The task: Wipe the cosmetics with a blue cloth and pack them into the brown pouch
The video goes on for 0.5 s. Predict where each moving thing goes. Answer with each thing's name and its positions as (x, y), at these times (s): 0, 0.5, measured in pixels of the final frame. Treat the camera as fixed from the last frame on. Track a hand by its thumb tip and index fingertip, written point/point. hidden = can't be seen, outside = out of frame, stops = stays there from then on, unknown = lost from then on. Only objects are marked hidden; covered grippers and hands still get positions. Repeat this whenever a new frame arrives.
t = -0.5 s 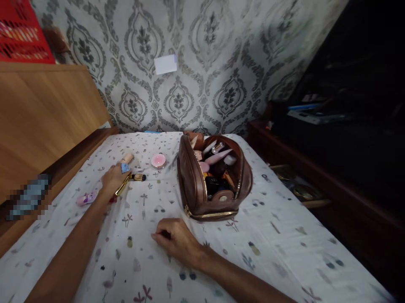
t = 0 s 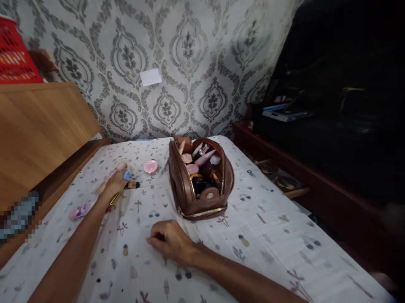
blue cloth: (127, 176) (138, 176)
left hand: (128, 179)/(129, 176) (138, 178)/(140, 175)

